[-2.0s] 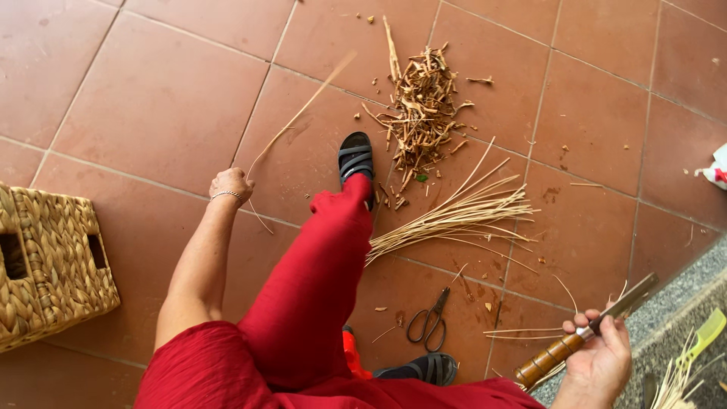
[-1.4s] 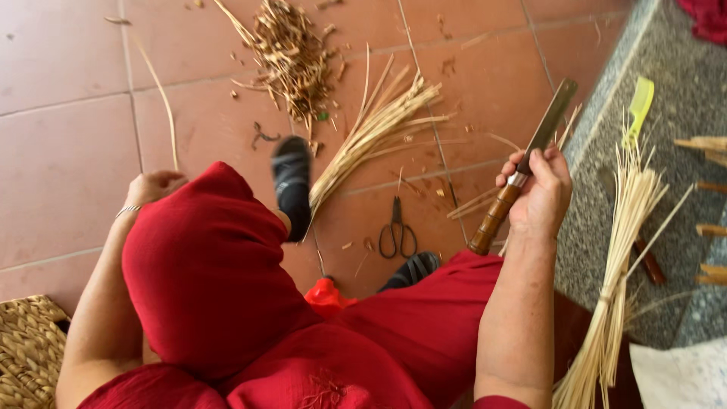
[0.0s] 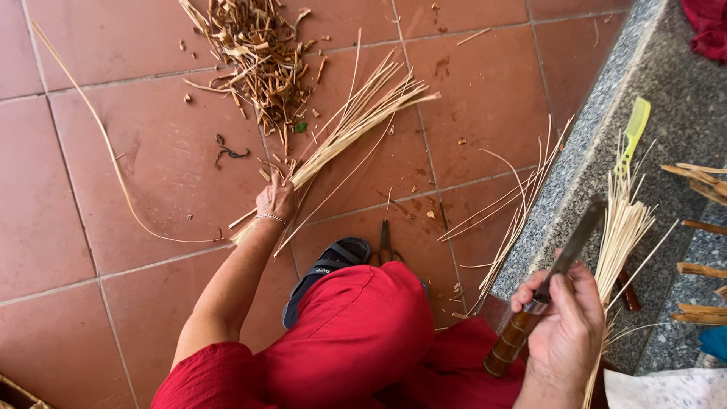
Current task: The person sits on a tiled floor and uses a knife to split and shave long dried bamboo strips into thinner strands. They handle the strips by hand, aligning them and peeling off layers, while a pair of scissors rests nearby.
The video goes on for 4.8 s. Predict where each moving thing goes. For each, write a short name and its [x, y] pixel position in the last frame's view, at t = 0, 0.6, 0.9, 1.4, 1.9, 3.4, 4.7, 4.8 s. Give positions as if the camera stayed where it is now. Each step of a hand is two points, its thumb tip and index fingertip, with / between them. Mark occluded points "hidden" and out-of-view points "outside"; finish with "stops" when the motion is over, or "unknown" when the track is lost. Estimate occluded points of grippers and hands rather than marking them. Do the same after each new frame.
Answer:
knife with wooden handle: [540, 298] [504, 289] [495, 275] [467, 294] [533, 276] [498, 289] [598, 297] [582, 296]
long thin bamboo strip: hidden [328, 193] [327, 196] [648, 238] [659, 218] [471, 235] [389, 207] [392, 209]
left hand: [293, 190]/[293, 184] [306, 225]/[310, 221] [276, 232]/[281, 229] [414, 240]/[421, 230] [436, 225]/[445, 218] [448, 238]/[448, 231] [411, 213]/[410, 205] [418, 215]/[418, 207]
right hand: [559, 276]/[558, 256] [522, 259]/[523, 237] [511, 247]/[511, 228] [476, 272]/[477, 226] [551, 260]/[565, 222] [512, 271]/[514, 233] [638, 284]/[658, 257] [613, 287]/[634, 250]

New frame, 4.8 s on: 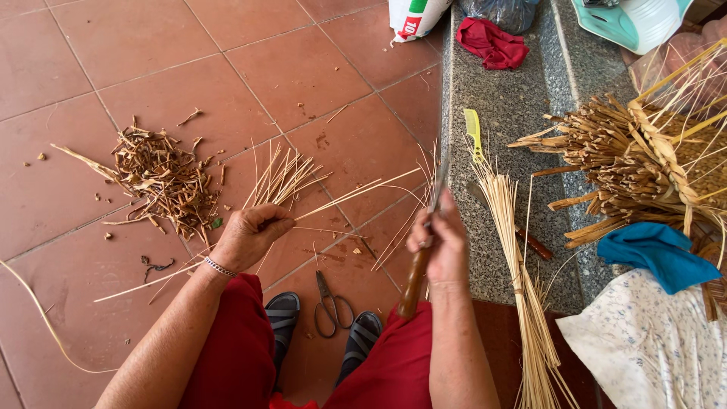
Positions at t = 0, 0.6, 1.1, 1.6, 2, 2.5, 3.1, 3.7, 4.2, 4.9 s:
knife with wooden handle: [428, 231] [386, 246] [402, 241] [419, 233] [351, 262] [399, 245] [375, 252] [403, 234] [380, 241] [367, 251]
long thin bamboo strip: [267, 228] [277, 237] [267, 239] [366, 206] [433, 193] [374, 210] [307, 229] [313, 198] [212, 198] [321, 202]
left hand: [290, 226]/[290, 221] [299, 231]/[304, 231] [302, 222]/[306, 223] [304, 230]/[306, 225] [321, 232]/[324, 227] [303, 234]/[308, 235] [313, 233]/[314, 229] [337, 236]/[331, 229] [256, 185]/[274, 184] [315, 205]/[318, 198]
right hand: [437, 212]/[442, 183] [388, 229]/[384, 204] [410, 219]/[414, 191] [420, 211]/[420, 192] [349, 242]/[339, 215] [401, 226]/[396, 202] [376, 232]/[371, 208] [412, 213]/[409, 191] [392, 218]/[389, 192] [367, 238]/[366, 197]

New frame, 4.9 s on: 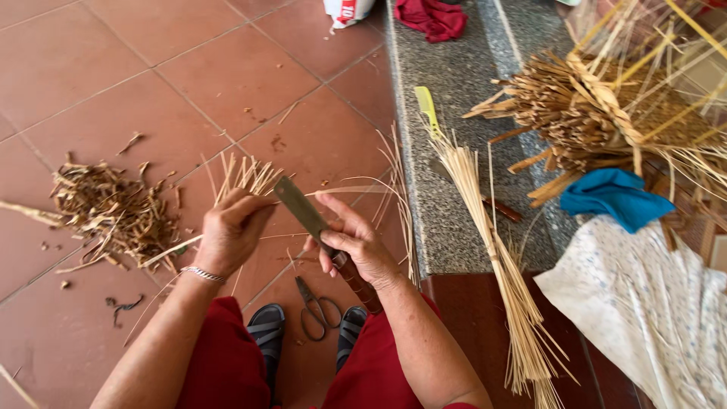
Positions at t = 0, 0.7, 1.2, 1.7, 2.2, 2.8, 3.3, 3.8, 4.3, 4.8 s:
knife with wooden handle: [329, 245] [316, 251] [379, 232] [367, 232] [397, 218] [361, 231] [401, 216] [331, 235] [378, 201] [364, 189]
long thin bamboo strip: [273, 203] [270, 219] [243, 221] [226, 234] [228, 219] [259, 225] [234, 223] [257, 212] [186, 215] [93, 340]
left hand: [268, 208]/[270, 200] [265, 225]/[263, 219] [242, 225]/[237, 222] [256, 229]/[255, 221] [240, 220]/[240, 215] [263, 225]/[265, 226] [244, 223]/[243, 220] [263, 210]/[265, 207] [192, 202]/[194, 197] [39, 346]/[35, 333]
right hand: [326, 232]/[320, 190] [315, 236]/[304, 207] [383, 210]/[380, 185] [370, 211]/[367, 186] [401, 199]/[406, 170] [360, 211]/[352, 200] [405, 194]/[399, 180] [327, 214]/[317, 187] [380, 176]/[374, 164] [359, 162]/[351, 153]

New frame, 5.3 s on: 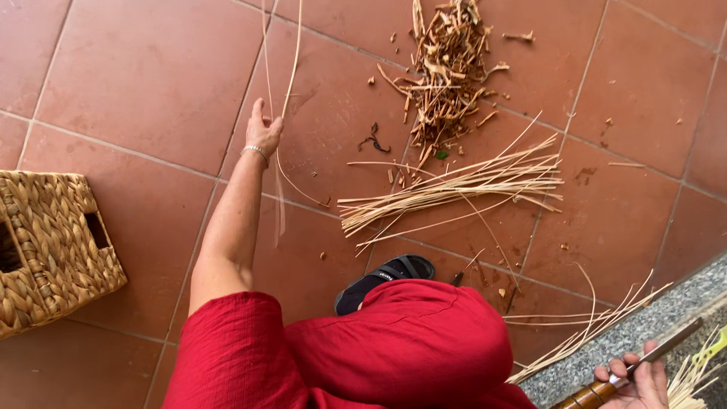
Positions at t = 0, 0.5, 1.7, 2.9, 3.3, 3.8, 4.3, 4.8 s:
knife with wooden handle: [622, 375] [603, 393] outside outside outside outside outside outside
thin pale bamboo strip: hidden hidden [619, 376] [566, 386] [590, 403] [586, 402] [582, 406] [574, 406]
left hand: [285, 112]/[265, 86] [362, 159]/[371, 144] [598, 375]/[598, 369] [535, 361]/[542, 353] [571, 392]/[574, 383] [565, 396]/[566, 387] stops
right hand: [649, 364]/[652, 347] [634, 379]/[634, 362] outside outside outside outside outside outside

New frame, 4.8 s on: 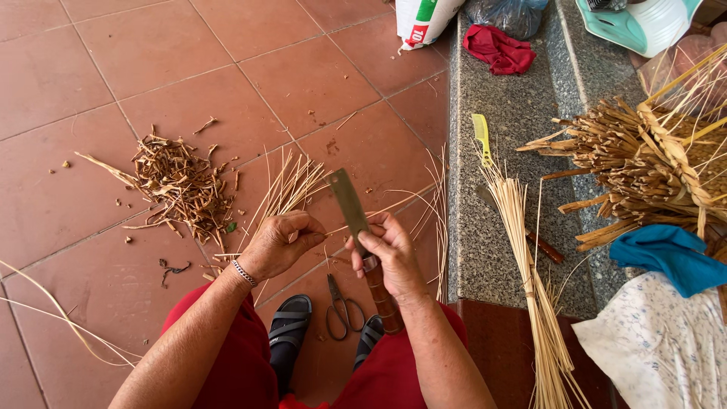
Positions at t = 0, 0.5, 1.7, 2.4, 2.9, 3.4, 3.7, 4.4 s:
knife with wooden handle: [366, 252] [382, 249] [376, 247] [448, 247] [475, 248] [393, 254] [361, 243] [377, 237]
thin pale bamboo strip: [326, 234] [321, 234] [313, 235] [285, 228] [223, 234] [235, 165] [295, 187] [324, 198]
left hand: [322, 239]/[322, 235] [310, 242]/[310, 239] [321, 239]/[323, 234] [279, 233]/[281, 226] [267, 215]/[268, 210] [253, 164]/[252, 164] [307, 187]/[311, 187] [331, 205]/[327, 191]
right hand: [363, 232]/[364, 222] [382, 229]/[380, 219] [376, 229]/[377, 221] [455, 225]/[455, 216] [486, 227]/[486, 219] [392, 233]/[387, 213] [364, 221]/[358, 193] [377, 215]/[375, 191]

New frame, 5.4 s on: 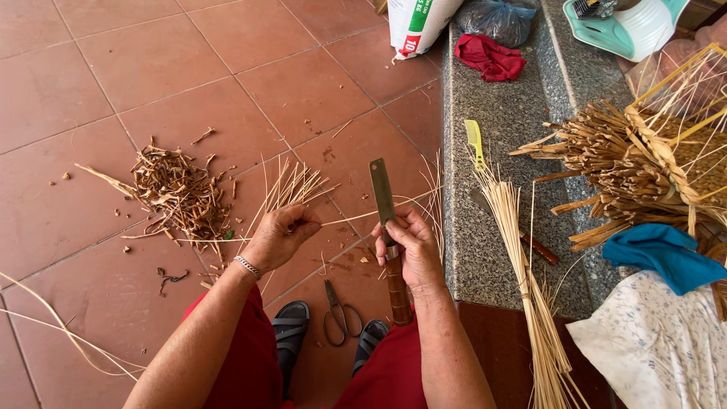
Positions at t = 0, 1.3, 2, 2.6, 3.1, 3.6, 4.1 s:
knife with wooden handle: [390, 242] [363, 254] [379, 245] [422, 237] [412, 238] [358, 258] [396, 245]
thin pale bamboo strip: [290, 231] [293, 246] [298, 241] [285, 235] [288, 237] [300, 238] [282, 240]
left hand: [318, 228]/[316, 226] [328, 240]/[330, 234] [321, 237]/[319, 234] [308, 227]/[303, 225] [315, 231]/[319, 228] [330, 239]/[335, 233] [319, 239]/[322, 235]
right hand: [388, 222]/[386, 215] [361, 235]/[363, 225] [377, 225]/[378, 217] [420, 216]/[420, 204] [410, 216]/[409, 208] [357, 241]/[354, 229] [393, 226]/[391, 220]

